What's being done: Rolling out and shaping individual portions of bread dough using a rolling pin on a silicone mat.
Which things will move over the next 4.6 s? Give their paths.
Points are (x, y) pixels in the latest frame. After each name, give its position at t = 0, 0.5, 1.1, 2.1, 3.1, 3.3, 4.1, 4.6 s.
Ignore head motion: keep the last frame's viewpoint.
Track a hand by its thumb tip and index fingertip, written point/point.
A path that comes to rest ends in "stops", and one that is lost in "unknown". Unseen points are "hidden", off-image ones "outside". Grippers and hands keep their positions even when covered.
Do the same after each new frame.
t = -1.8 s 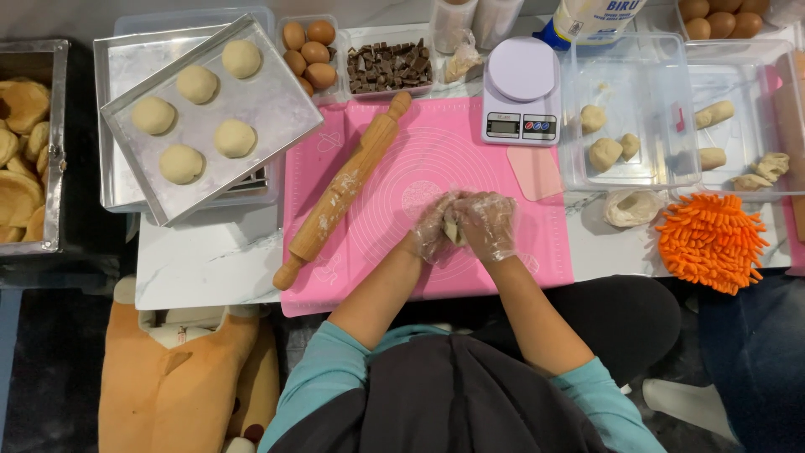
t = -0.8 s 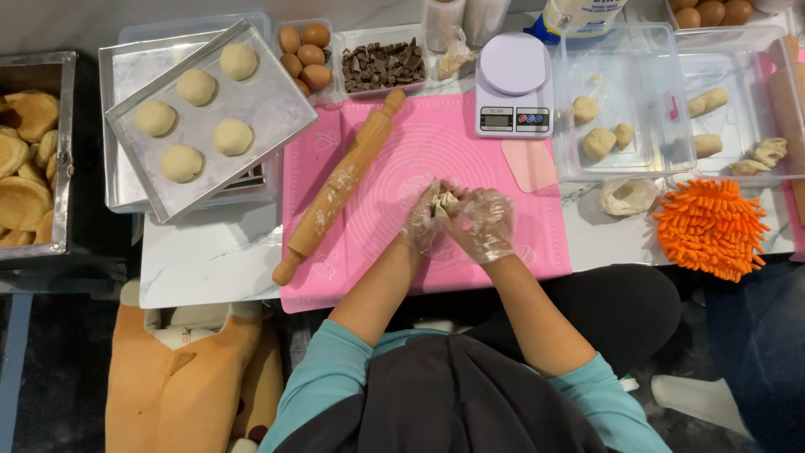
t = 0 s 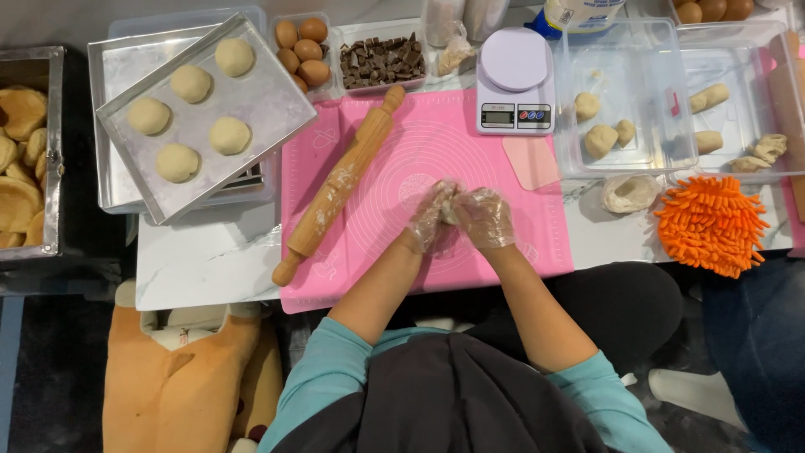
left hand: (455, 194)/(457, 188) (434, 181)/(446, 196) (423, 173)/(442, 178) (444, 181)/(467, 178) (424, 179)/(458, 172) (440, 184)/(463, 175) (405, 178)/(453, 164) (436, 212)/(432, 188)

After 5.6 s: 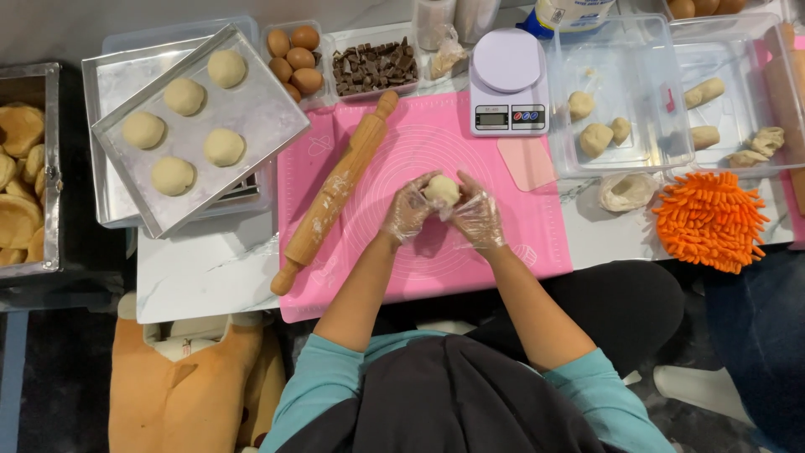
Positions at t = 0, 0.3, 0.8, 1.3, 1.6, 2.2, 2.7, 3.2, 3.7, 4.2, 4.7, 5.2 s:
left hand: (445, 210)/(436, 170) (447, 210)/(440, 183) (440, 193)/(438, 178) (453, 198)/(446, 171) (458, 197)/(455, 169) (448, 201)/(438, 174) (428, 181)/(442, 175) (442, 193)/(432, 163) (444, 198)/(436, 179) (439, 191)/(428, 168) (458, 206)/(448, 180) (458, 192)/(459, 177)
right hand: (440, 216)/(455, 177) (439, 216)/(448, 186) (448, 207)/(457, 177) (439, 213)/(449, 178) (440, 210)/(449, 184) (447, 205)/(459, 185) (452, 196)/(458, 179) (436, 203)/(453, 186) (450, 194)/(455, 183) (455, 192)/(464, 184) (457, 187)/(458, 176) (455, 203)/(456, 194)

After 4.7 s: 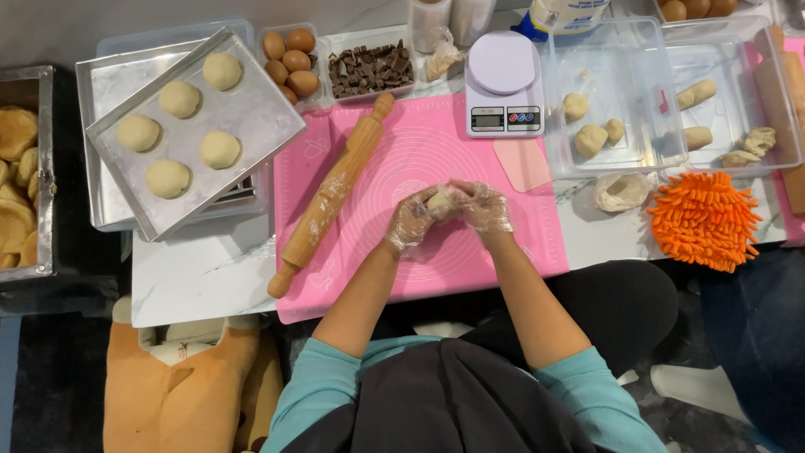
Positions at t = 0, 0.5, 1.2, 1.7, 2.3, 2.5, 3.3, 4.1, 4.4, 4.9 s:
left hand: (456, 211)/(445, 185) (456, 197)/(456, 182) (459, 208)/(456, 183) (448, 206)/(443, 179) (441, 198)/(438, 182) (442, 200)/(437, 179) (457, 217)/(446, 180) (445, 210)/(433, 187) stops
right hand: (454, 192)/(455, 180) (453, 207)/(454, 199) (456, 197)/(460, 195) (457, 197)/(464, 191) (435, 214)/(452, 181) (432, 224)/(449, 178) (433, 222)/(450, 185) (437, 213)/(449, 183) (433, 218)/(441, 193) (438, 210)/(459, 181)

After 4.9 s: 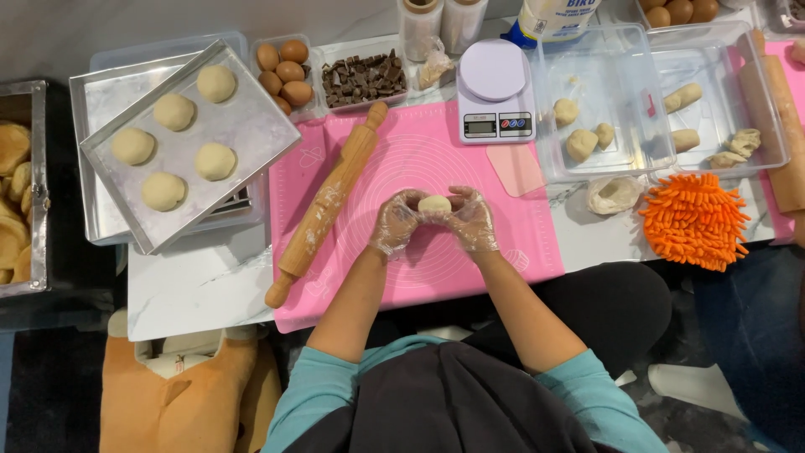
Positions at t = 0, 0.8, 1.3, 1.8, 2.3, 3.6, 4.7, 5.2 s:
left hand: (440, 216)/(430, 195) (404, 202)/(409, 185) (422, 227)/(421, 206) (422, 234)/(419, 206) (426, 237)/(419, 201) (401, 208)/(402, 191) (411, 217)/(405, 186) (406, 210)/(410, 183)
right hand: (432, 214)/(452, 185) (414, 221)/(425, 182) (426, 230)/(432, 192) (424, 230)/(435, 189) (427, 237)/(437, 193) (419, 236)/(436, 197) (421, 235)/(450, 190) (437, 222)/(440, 194)

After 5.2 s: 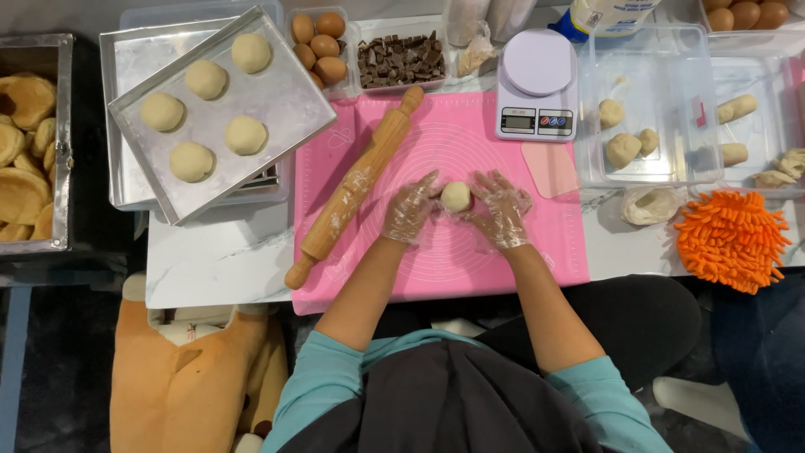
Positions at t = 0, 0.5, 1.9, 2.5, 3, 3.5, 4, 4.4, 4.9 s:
left hand: (430, 198)/(437, 171) (440, 199)/(442, 171) (431, 196)/(443, 176) (423, 194)/(431, 168) (432, 207)/(444, 176) (441, 209)/(449, 168) (447, 216)/(447, 171) stops
right hand: (458, 214)/(464, 185) (471, 204)/(470, 195) (442, 223)/(456, 174) (435, 234)/(446, 191) (440, 232)/(466, 180) (444, 233)/(474, 190) (453, 221)/(467, 184) (441, 236)/(473, 188) (448, 217)/(461, 182)

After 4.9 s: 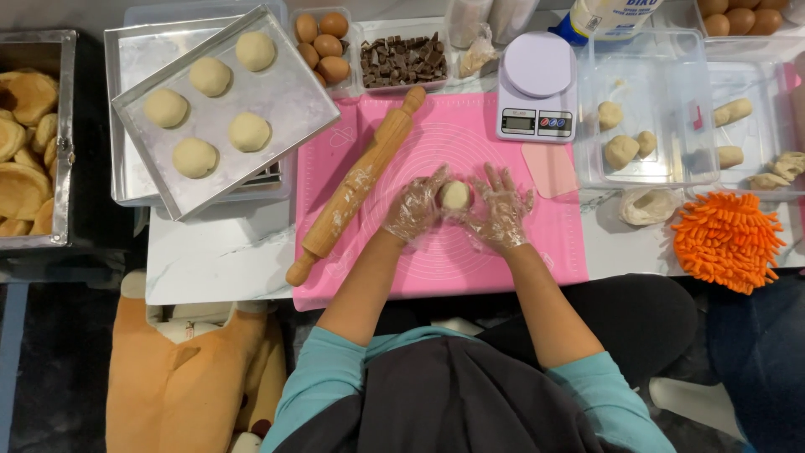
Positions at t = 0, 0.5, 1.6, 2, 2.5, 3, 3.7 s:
left hand: (448, 212)/(447, 174) (440, 207)/(451, 163) (440, 181)/(448, 175) (451, 200)/(446, 191) (438, 189)/(440, 184) (435, 197)/(439, 178) (416, 198)/(437, 200)
right hand: (450, 217)/(462, 182) (452, 221)/(475, 185) (462, 215)/(472, 177) (464, 207)/(475, 185) (436, 226)/(446, 183) (450, 231)/(473, 190) (433, 242)/(445, 193)

